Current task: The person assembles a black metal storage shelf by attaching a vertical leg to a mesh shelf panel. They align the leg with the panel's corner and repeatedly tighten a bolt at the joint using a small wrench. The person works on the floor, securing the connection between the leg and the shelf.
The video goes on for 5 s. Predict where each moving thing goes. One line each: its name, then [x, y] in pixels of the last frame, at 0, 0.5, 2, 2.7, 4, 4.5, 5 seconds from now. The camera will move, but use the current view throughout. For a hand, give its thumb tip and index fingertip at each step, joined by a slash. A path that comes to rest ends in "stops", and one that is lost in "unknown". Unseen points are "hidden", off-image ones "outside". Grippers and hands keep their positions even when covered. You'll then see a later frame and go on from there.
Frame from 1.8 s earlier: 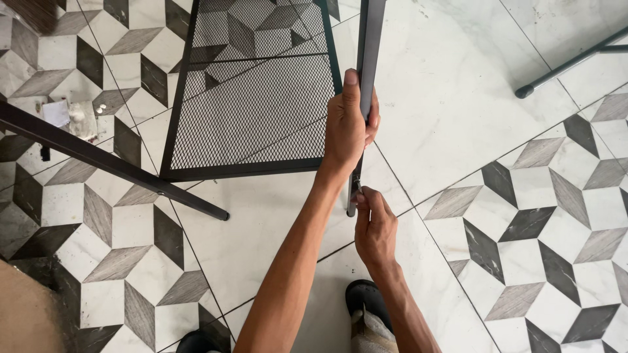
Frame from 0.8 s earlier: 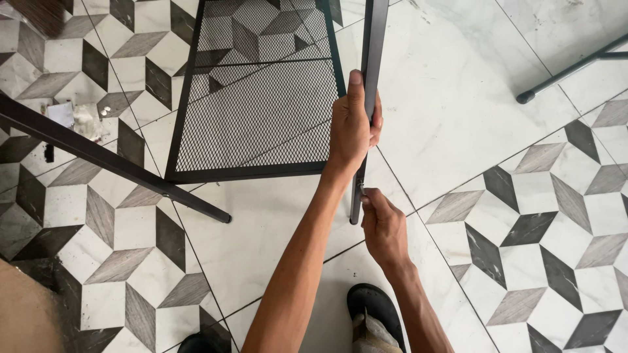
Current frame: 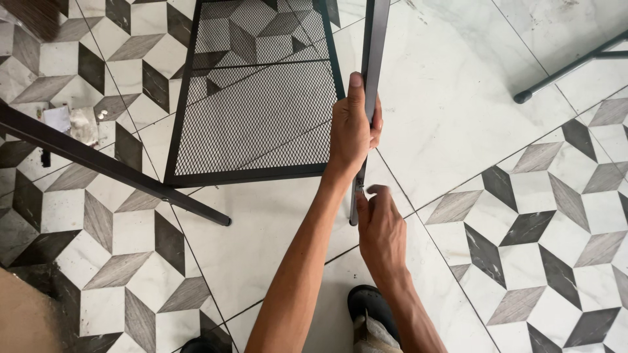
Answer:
small metal wrench: [365, 194] [361, 193] hidden [371, 219] [372, 191] stops
left hand: [353, 79]/[372, 127] [353, 79]/[371, 128] [374, 204]/[371, 206] [370, 222]/[370, 214] [368, 145]/[377, 141] [362, 110]/[377, 142] [353, 116]/[370, 145]
right hand: [361, 194]/[371, 203] [358, 194]/[365, 209] [362, 221]/[360, 222] [371, 227]/[378, 229] [376, 203]/[392, 202] [369, 199]/[389, 203] [364, 192]/[387, 201]

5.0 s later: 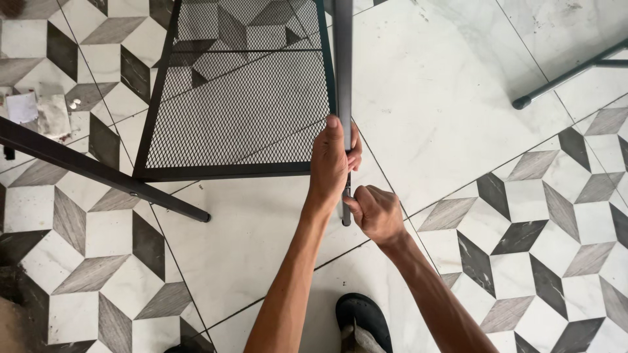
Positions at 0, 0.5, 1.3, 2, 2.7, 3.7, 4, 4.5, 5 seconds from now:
black metal square-tube leg: [343, 86] [354, 80] [352, 83] [353, 85] [353, 85] [346, 77] [341, 74] [332, 72] [230, 69]
left hand: [329, 119]/[348, 149] [336, 113]/[351, 146] [337, 116]/[355, 145] [339, 118]/[353, 144] [338, 117]/[353, 144] [335, 118]/[353, 141] [329, 121]/[348, 145] [332, 131]/[350, 139] [278, 147]/[272, 133]
right hand: [342, 196]/[365, 206] [360, 185]/[357, 201] [348, 190]/[359, 194] [348, 194]/[353, 199] [345, 192]/[369, 197] [348, 184]/[364, 197] [348, 183]/[363, 199] [344, 184]/[360, 200] [337, 187]/[354, 201]

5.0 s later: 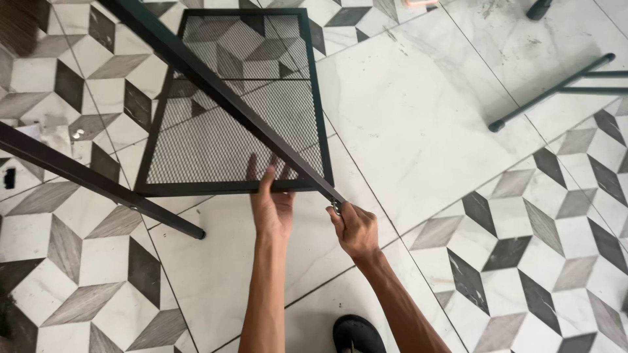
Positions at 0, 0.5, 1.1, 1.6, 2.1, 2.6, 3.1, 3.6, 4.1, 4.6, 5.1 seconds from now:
black metal square-tube leg: [228, 100] [257, 102] [327, 99] [330, 87] [330, 81] [325, 76] [333, 88] [341, 95] [328, 106] [335, 107] [330, 101]
black mesh shelf panel with attached leg: [240, 94] [238, 95] [237, 109] [242, 112] [244, 107] [236, 108] stops
small metal wrench: [337, 208] [339, 207] [344, 205] hidden hidden hidden [344, 206] [340, 204] [339, 210] [337, 215] [336, 221]
small bolt: [334, 203] [337, 202] [342, 200] [345, 198] [346, 192] [345, 194] [344, 199] [341, 196] [339, 199] stops
left hand: [273, 171]/[267, 158] [290, 173]/[285, 154] [293, 176]/[295, 167] [296, 177]/[291, 158] [297, 173]/[298, 158] [212, 318]/[211, 296] [165, 323]/[180, 302] [143, 271]/[172, 268] [353, 178]/[342, 141] [355, 180]/[351, 177] [350, 178]/[345, 177]
right hand: [329, 208]/[347, 222] [330, 206]/[348, 220] [341, 203]/[344, 219] [347, 202]/[343, 222] [354, 199]/[329, 219] [354, 199]/[336, 223] [355, 203]/[336, 226] [355, 202]/[332, 219] [346, 202]/[321, 222] [354, 203]/[321, 221] [354, 211]/[340, 229]

